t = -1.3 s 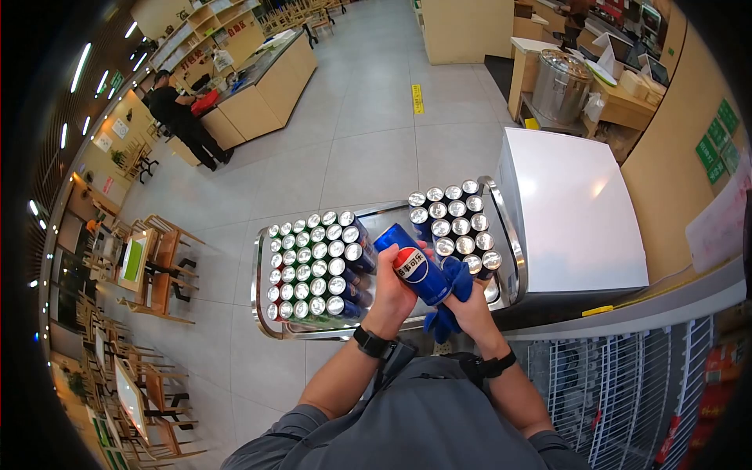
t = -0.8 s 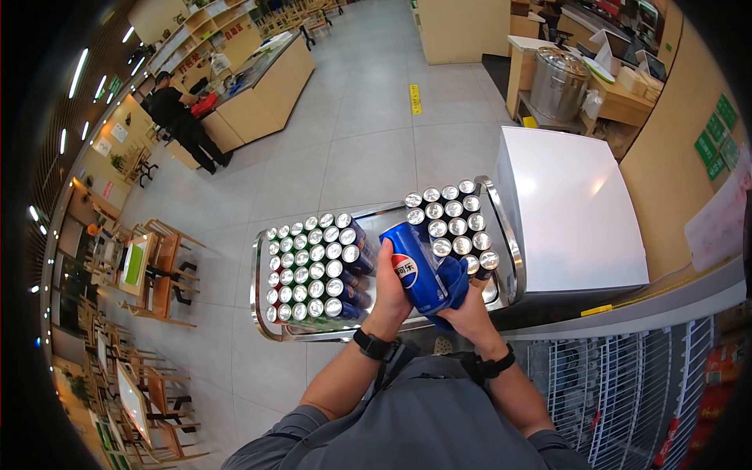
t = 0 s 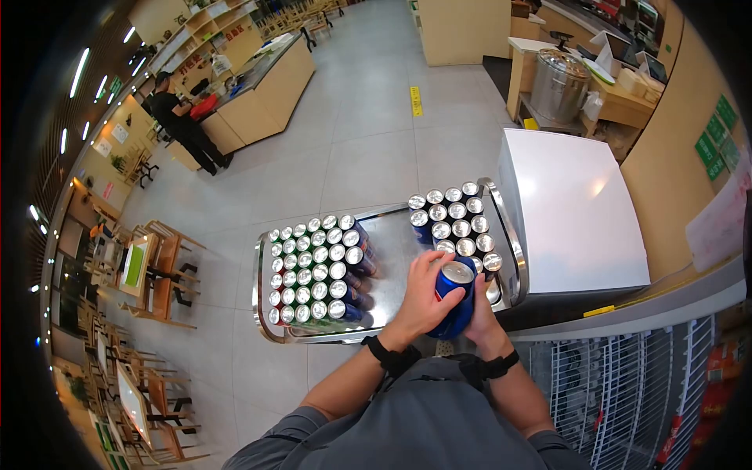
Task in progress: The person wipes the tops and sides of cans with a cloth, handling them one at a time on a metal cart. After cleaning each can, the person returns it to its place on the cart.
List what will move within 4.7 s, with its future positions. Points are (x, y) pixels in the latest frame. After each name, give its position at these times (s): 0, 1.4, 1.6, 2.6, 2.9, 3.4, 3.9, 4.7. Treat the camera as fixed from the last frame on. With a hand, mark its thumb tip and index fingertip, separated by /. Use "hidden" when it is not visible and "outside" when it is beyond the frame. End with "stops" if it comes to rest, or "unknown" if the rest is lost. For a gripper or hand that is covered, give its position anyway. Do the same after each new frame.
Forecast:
blue cloth: (452, 320) (465, 292) (476, 290) (503, 288) (504, 293) (529, 304) (501, 283) (450, 277)
blue Pepsi can: (454, 291) (411, 296) (373, 281) (374, 271) (361, 274) stops
blue Pepsi can: (421, 223) (421, 223) (421, 223) (421, 223) (421, 223) (421, 226) (408, 277) (440, 262)
left hand: (461, 293)/(449, 254) (417, 306)/(408, 279) (381, 288)/(371, 269) (392, 270)/(383, 251) (420, 240)/(402, 225) (428, 234)/(413, 222) (417, 283)/(402, 270) (459, 274)/(447, 253)
right hand: (482, 272)/(447, 267) (468, 276)/(464, 278) (473, 282)/(470, 282) (507, 281)/(508, 281) (521, 290)/(515, 282) (536, 305)/(535, 289) (512, 282)/(508, 269) (450, 296)/(452, 262)

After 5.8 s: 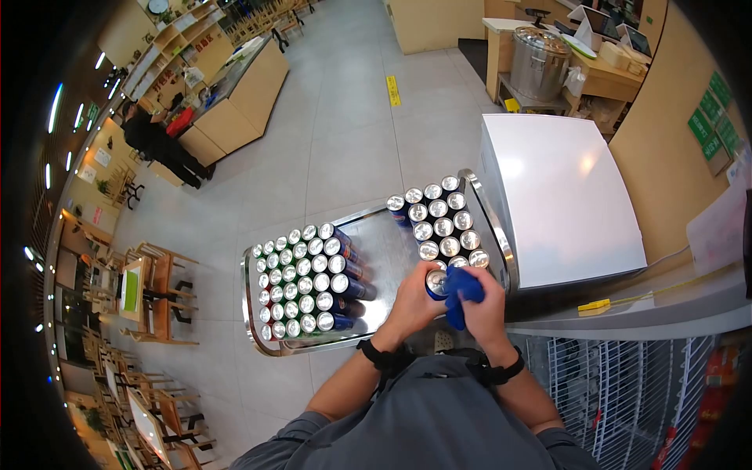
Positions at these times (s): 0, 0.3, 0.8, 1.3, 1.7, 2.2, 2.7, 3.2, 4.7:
blue cloth: (462, 291) (465, 280) (466, 264) (469, 275) (457, 318) (456, 322) (455, 325) (456, 305) (425, 344)
blue Pepsi can: (437, 284) (435, 280) (455, 300) (461, 300) (455, 290) (464, 307) (461, 294) (443, 280) (439, 305)
left hand: (455, 299)/(438, 271) (454, 290)/(439, 261) (473, 312)/(465, 278) (481, 331)/(460, 270) (468, 310)/(443, 259) (480, 335)/(464, 280) (467, 318)/(458, 267) (458, 302)/(427, 243) (449, 324)/(438, 282)
right hand: (457, 285)/(463, 269) (477, 297)/(452, 270) (463, 266)/(441, 265) (467, 269)/(452, 269) (469, 267)/(450, 267) (464, 284)/(451, 280) (459, 278)/(444, 275) (470, 273)/(446, 262) (435, 289)/(422, 288)

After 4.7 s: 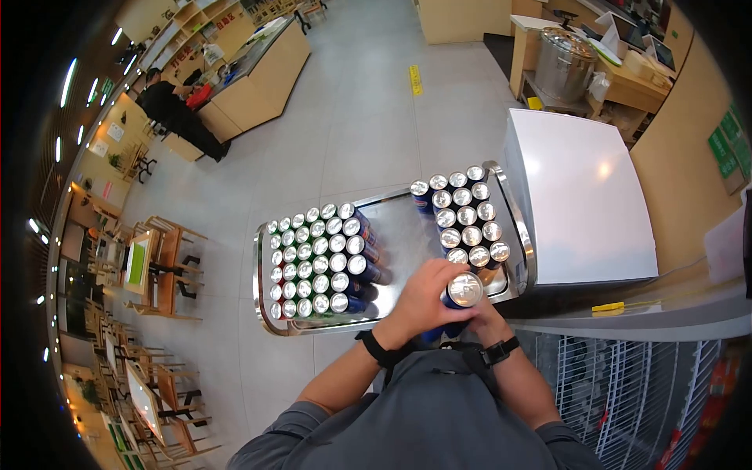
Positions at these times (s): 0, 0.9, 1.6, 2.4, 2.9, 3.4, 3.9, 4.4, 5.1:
blue cloth: (444, 331) (471, 305) (476, 304) (505, 316) (514, 315) (519, 314) (509, 305) (483, 284) (476, 290)
blue Pepsi can: (462, 293) (365, 285) stops
blue Pepsi can: (421, 194) (421, 194) (421, 194) (421, 194) (421, 192) (419, 210) (422, 274) (457, 284) (463, 288)
left hand: (474, 312)/(467, 268) (374, 293)/(357, 271) (371, 289)/(357, 265) (452, 257)/(434, 242) (421, 202)/(402, 181) (424, 220)/(412, 203) (432, 284)/(421, 265) (466, 297)/(463, 269) (474, 295)/(469, 270)
right hand: (459, 276)/(445, 274) (467, 286)/(465, 293) (473, 286)/(471, 290) (508, 298)/(504, 299) (518, 300)/(515, 299) (524, 301)/(521, 300) (511, 294)/(508, 291) (471, 305)/(469, 278) (468, 306)/(474, 281)

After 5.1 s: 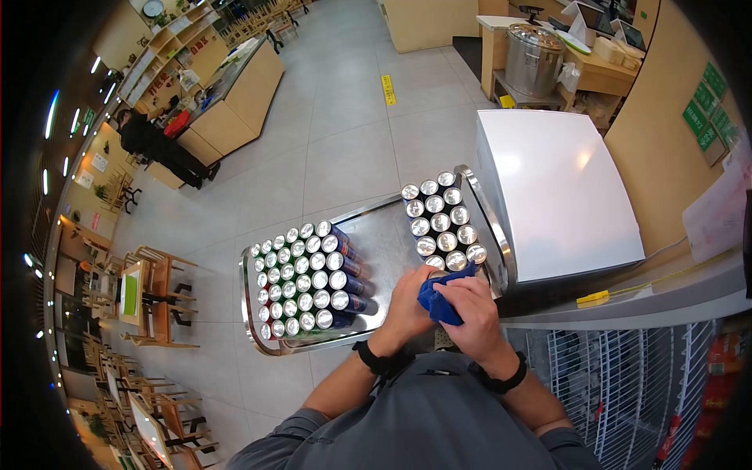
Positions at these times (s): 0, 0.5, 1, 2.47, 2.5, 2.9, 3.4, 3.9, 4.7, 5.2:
blue cloth: (444, 296) (435, 298) (472, 282) (451, 313) (452, 313) (472, 272) (475, 268) (468, 286) (472, 278) (462, 301)
blue Pepsi can: (432, 295) (431, 297) (439, 284) (449, 273) (449, 274) (442, 264) (441, 267) (450, 268) (451, 266) (449, 281)
left hand: (448, 300)/(440, 276) (446, 299)/(439, 278) (453, 297)/(442, 267) (437, 275)/(430, 251) (436, 275)/(430, 252) (449, 275)/(432, 241) (450, 281)/(435, 237) (443, 275)/(439, 241) (468, 290)/(431, 223) (462, 300)/(450, 254)
right hand: (440, 311)/(440, 288) (443, 303)/(449, 277) (505, 280)/(461, 259) (467, 274)/(445, 269) (469, 273)/(445, 268) (477, 273)/(456, 255) (455, 297)/(450, 258) (481, 273)/(452, 254) (501, 259)/(458, 240) (482, 254)/(434, 255)

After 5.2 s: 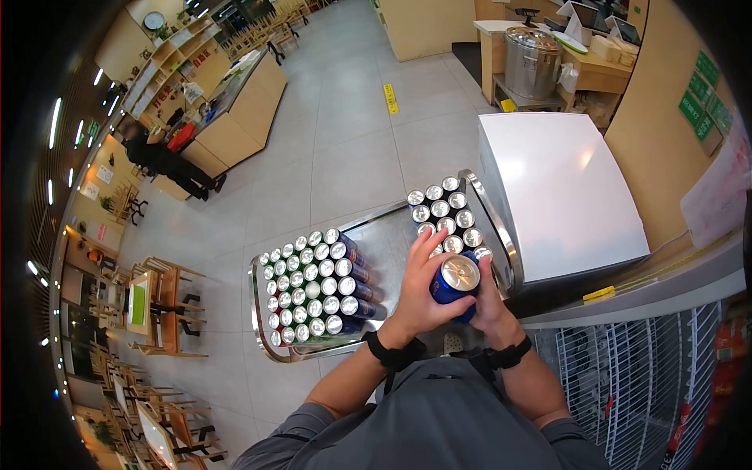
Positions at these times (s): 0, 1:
blue cloth: (469, 300) (447, 331)
left hand: (469, 298)/(456, 254) (455, 300)/(431, 246)
right hand: (487, 253)/(440, 256) (453, 270)/(438, 272)

